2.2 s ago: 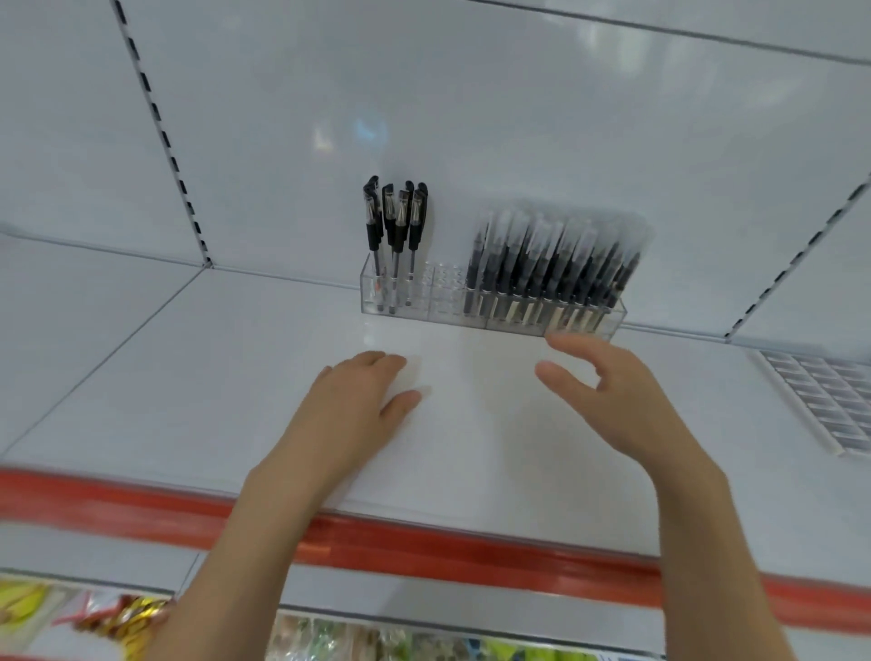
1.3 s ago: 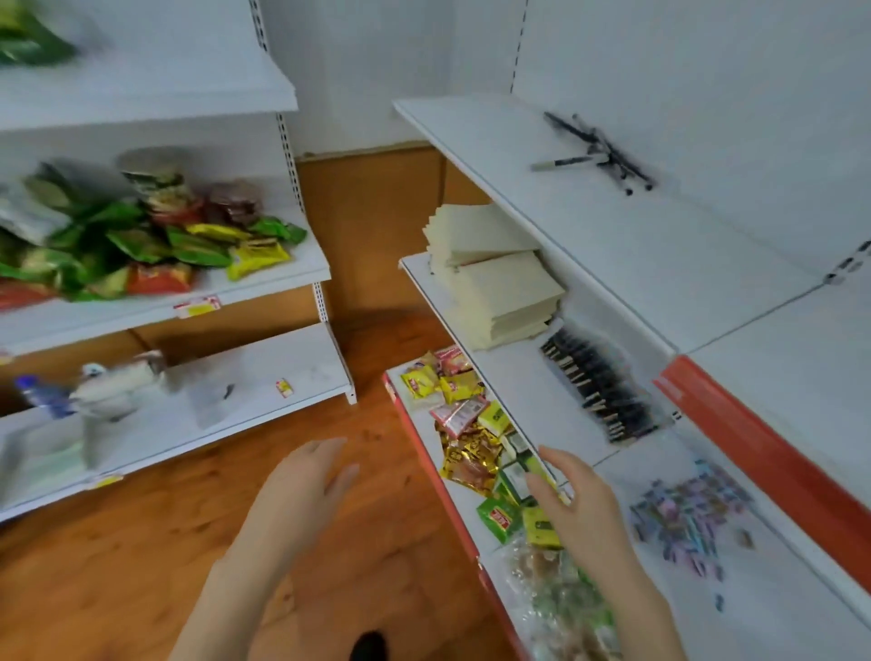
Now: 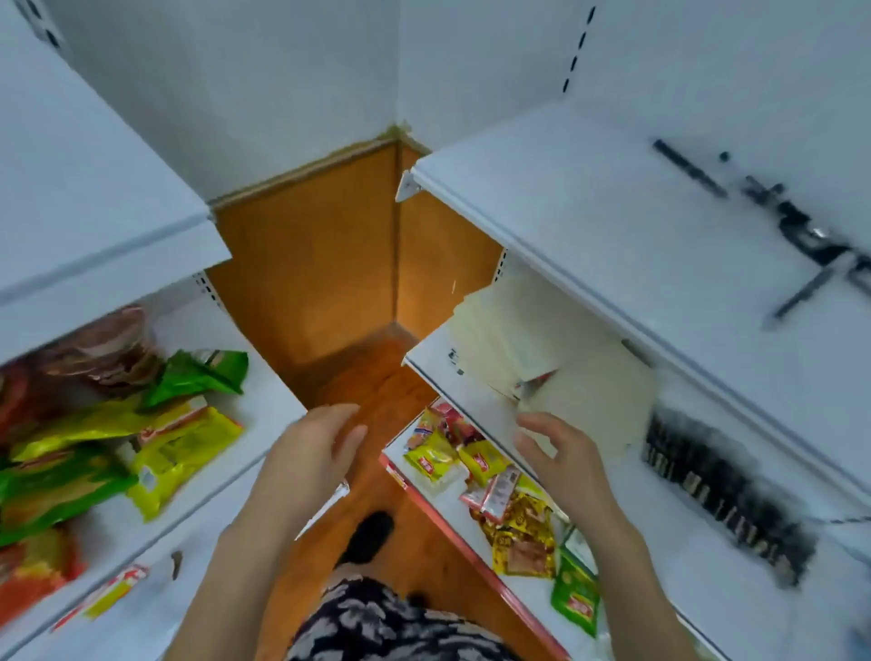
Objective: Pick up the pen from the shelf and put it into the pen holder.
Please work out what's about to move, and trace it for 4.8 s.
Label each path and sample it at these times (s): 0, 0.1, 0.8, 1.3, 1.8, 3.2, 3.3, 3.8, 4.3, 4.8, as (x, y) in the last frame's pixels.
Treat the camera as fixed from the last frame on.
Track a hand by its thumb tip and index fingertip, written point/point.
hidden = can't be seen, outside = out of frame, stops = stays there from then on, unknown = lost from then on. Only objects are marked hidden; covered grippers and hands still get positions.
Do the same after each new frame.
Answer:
black pen with frosted cap: (806, 292) (806, 292) (806, 292) (806, 292) (854, 297) outside outside (808, 192) outside outside
clear pen with black grip and cap: hidden hidden hidden hidden hidden (855, 260) outside outside outside outside
black pen with frosted cap: (689, 168) (689, 168) (689, 168) hidden hidden (680, 195) (663, 195) (806, 94) outside outside
clear pen with black grip and cap: hidden hidden hidden (762, 178) (730, 199) (780, 154) (801, 106) (801, 7) outside outside
left hand: (362, 418)/(359, 396) (384, 368)/(386, 352) (685, 212)/(682, 203) (756, 168)/(749, 155) (717, 214)/(751, 166) (732, 179)/(716, 185) (752, 157)/(741, 164) (870, 56)/(856, 75) outside outside
right hand: (515, 431)/(511, 415) (515, 406)/(512, 392) (820, 259)/(811, 249) (836, 255)/(861, 292) (846, 297)/(842, 289) (868, 285)/(868, 308) outside/(870, 289) (824, 161)/(800, 182) outside outside

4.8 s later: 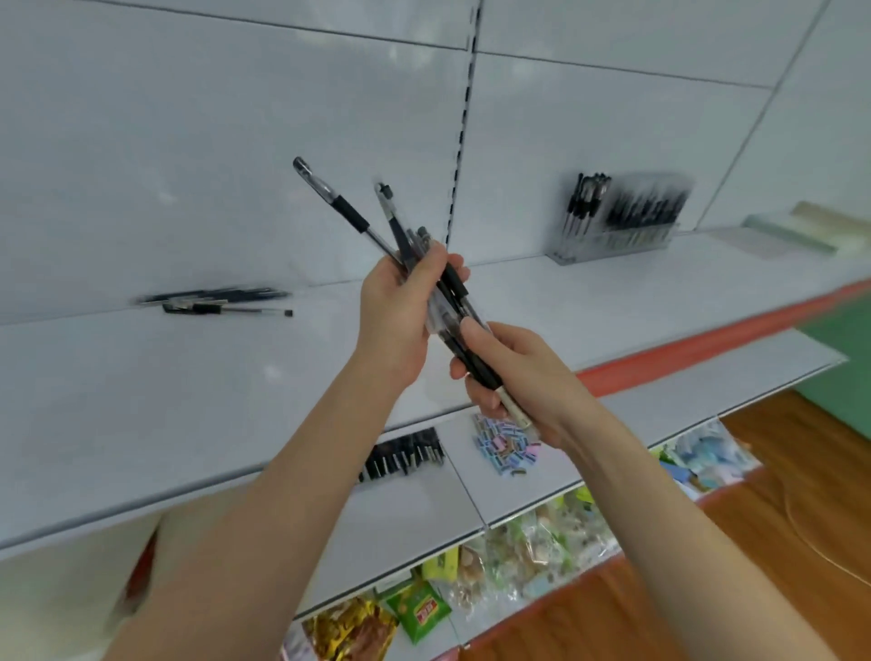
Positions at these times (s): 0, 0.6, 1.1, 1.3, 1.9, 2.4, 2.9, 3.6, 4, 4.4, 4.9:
black pen with frosted cap: (479, 368) (703, 330) (743, 230) (728, 234) (736, 232) (658, 174) (636, 193) (642, 200) stops
black pen with frosted cap: (465, 363) (667, 336) (713, 237) (698, 245) (685, 248) (637, 250) (638, 251) (647, 245) (665, 218) (634, 186) (622, 207)
clear pen with black grip and cap: (425, 266) (679, 263) (715, 267) (714, 261) (712, 250) (672, 254) (667, 251) (678, 250) (692, 249) (681, 257) (680, 260)
clear pen with black grip and cap: (453, 284) (628, 258) (687, 255) (690, 257) (681, 250) (633, 248) (628, 244) (638, 244) (652, 243) (642, 253) (642, 255)
black pen with frosted cap: (407, 252) (582, 227) (663, 211) (670, 211) (664, 213) (611, 221) (607, 218) (618, 219) (633, 217) (620, 229) (620, 233)
clear pen with black grip and cap: (355, 219) (546, 221) (640, 195) (647, 196) (651, 198) (604, 209) (598, 207) (609, 207) (623, 202) (611, 215) (610, 219)
left hand: (437, 246)/(443, 253) (614, 220)/(623, 226) (697, 214)/(694, 227) (705, 226)/(701, 229) (690, 224)/(685, 226) (640, 223)/(631, 224) (634, 220)/(630, 223) (644, 221)/(641, 220) (656, 217)/(653, 217) (637, 224)/(641, 226) (638, 228)/(640, 230)
right hand: (459, 321)/(452, 354) (715, 346)/(693, 380) (731, 249)/(722, 262) (717, 253)/(712, 268) (692, 207)/(691, 200) (638, 146)/(634, 141) (618, 167)/(610, 167) (621, 163)/(610, 166) (666, 174)/(662, 168) (642, 152)/(633, 146) (627, 174)/(614, 179)

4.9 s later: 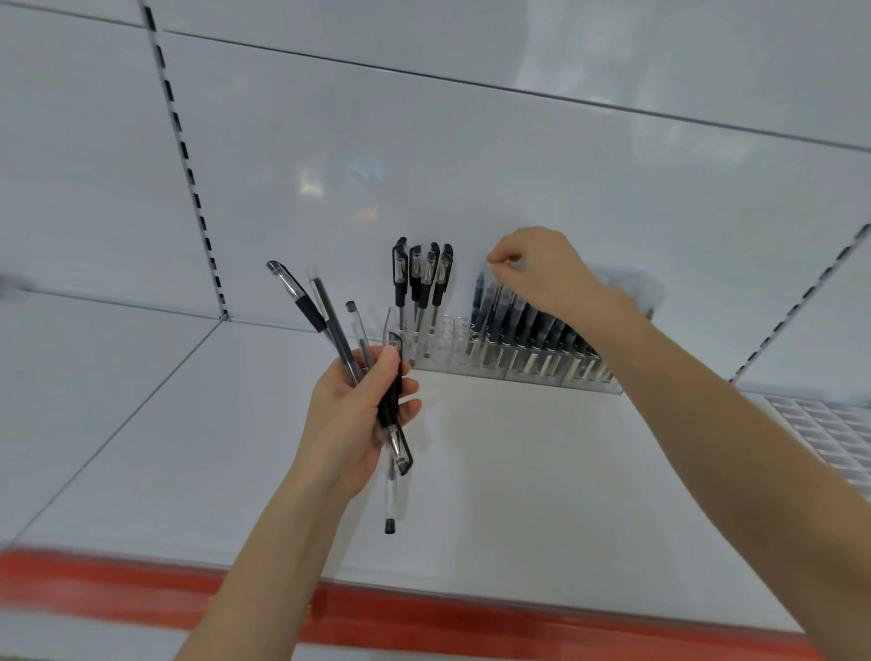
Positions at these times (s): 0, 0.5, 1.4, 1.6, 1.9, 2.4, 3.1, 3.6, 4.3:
clear pen with black grip and cap: (393, 433) (424, 429) (433, 294) stops
clear pen with black grip and cap: (382, 395) (416, 393) (375, 399) (385, 401) (436, 393) (453, 344) (490, 219) (461, 255) (457, 269)
black pen with frosted cap: (342, 345) (384, 334) (332, 349) (342, 344) (396, 349) (349, 350) (361, 373) (373, 372) (374, 370)
clear pen with black grip and cap: (314, 316) (355, 304) (306, 321) (320, 318) (381, 315) (332, 318) (334, 328) stops
left hand: (396, 347)/(400, 351) (434, 348)/(442, 347) (381, 366)/(381, 354) (391, 364)/(398, 359) (438, 367)/(448, 370) (400, 367)/(408, 373) (357, 363)/(383, 374) (367, 379)/(390, 374) (369, 379)/(389, 374)
right hand: (500, 255)/(489, 258) (433, 336)/(431, 334) (432, 260)/(438, 264) (450, 248)/(455, 234) (447, 304)/(449, 304) (486, 326)/(487, 308) (487, 204)/(494, 192) (467, 228)/(471, 207) (463, 226)/(466, 214)

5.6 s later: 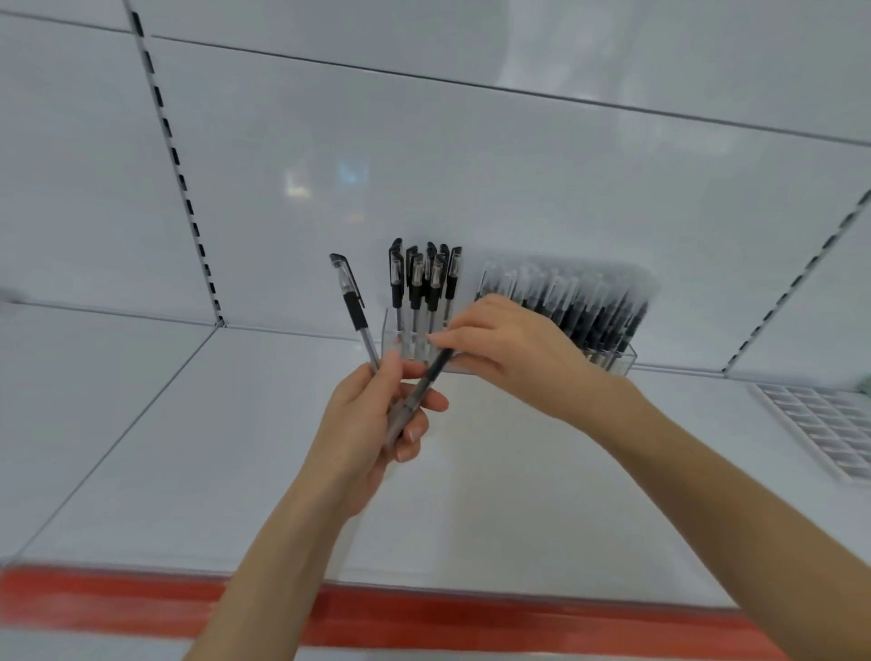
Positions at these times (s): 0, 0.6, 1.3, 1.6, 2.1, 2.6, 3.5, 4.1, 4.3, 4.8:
black pen with frosted cap: (425, 382) (484, 349) (497, 286) (487, 292) (483, 306) (479, 320) (479, 320) (479, 320) (479, 320) hidden
clear pen with black grip and cap: (359, 320) (389, 336) (363, 341) (375, 339) (413, 334) (480, 272) (454, 272) (450, 300) (448, 301) hidden
left hand: (398, 344)/(427, 369) (426, 395)/(435, 404) (378, 370)/(401, 381) (375, 369)/(402, 372) (408, 379)/(428, 369) (419, 432)/(385, 390) (401, 463)/(375, 412) (410, 454)/(375, 413) (394, 453)/(367, 429) (37, 537)/(27, 475)
right hand: (444, 358)/(435, 347) (484, 335)/(487, 319) (518, 230)/(511, 227) (504, 237)/(497, 235) (459, 275)/(455, 268) (501, 229)/(502, 210) (467, 221)/(458, 212) (460, 246)/(458, 263) (464, 248)/(456, 232) (270, 329)/(264, 283)

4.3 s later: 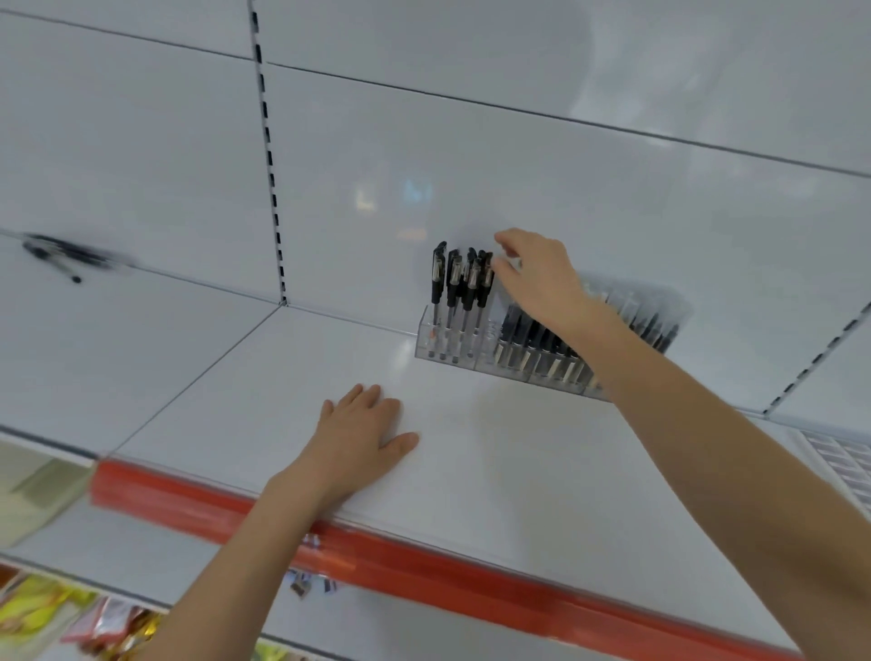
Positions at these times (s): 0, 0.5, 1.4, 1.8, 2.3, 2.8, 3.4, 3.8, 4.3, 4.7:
black pen with frosted cap: (79, 252) (79, 252) (79, 252) (79, 252) (79, 252) (79, 252) (85, 255) (82, 260) (76, 267) outside
clear pen with black grip and cap: (52, 260) (52, 260) (52, 260) (52, 260) (52, 260) (52, 260) (57, 259) (63, 259) (56, 268) outside
pair of black pens with frosted caps: (65, 247) (65, 247) (65, 247) (65, 247) (65, 247) (65, 247) (83, 251) (82, 257) (74, 268) outside
left hand: (414, 430)/(394, 408) (133, 431)/(131, 387) outside outside outside outside (31, 262)/(61, 249) (18, 254)/(72, 254) (39, 263)/(48, 260) outside
right hand: (500, 254)/(495, 240) (325, 296)/(325, 261) outside outside outside outside (60, 266)/(102, 257) (74, 270)/(96, 269) (64, 266)/(98, 251) outside/(16, 208)

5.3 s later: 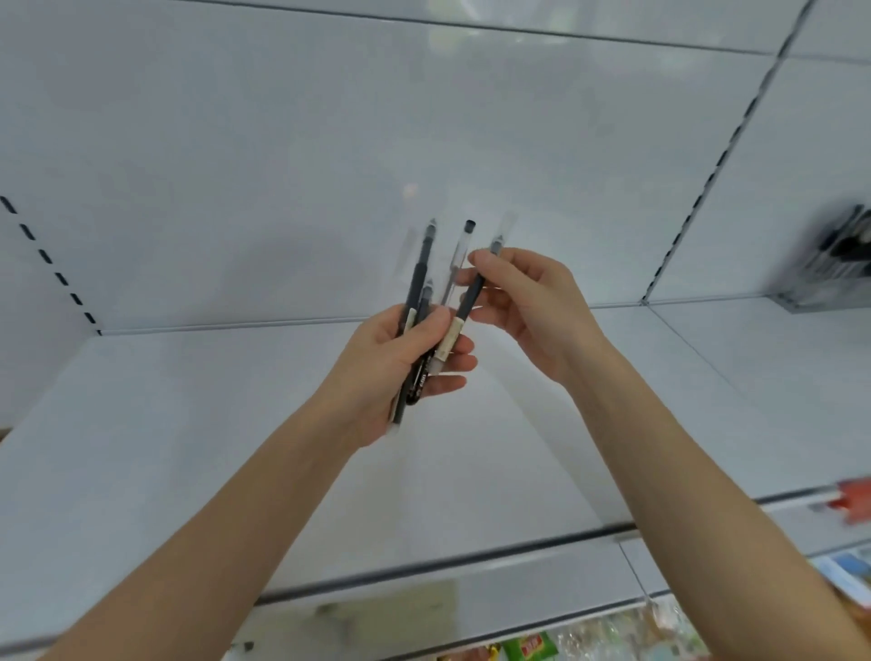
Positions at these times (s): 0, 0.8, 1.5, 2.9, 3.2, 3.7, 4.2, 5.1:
black pen with frosted cap: (465, 307) outside outside (868, 228) (849, 249) outside outside outside
clear pen with black grip and cap: (440, 313) outside outside outside outside outside outside outside
pair of black pens with frosted caps: (415, 324) outside outside outside outside outside outside outside
left hand: (451, 305)/(463, 318) outside outside outside outside outside outside outside
right hand: (471, 255)/(464, 268) outside outside outside outside/(869, 210) outside outside outside

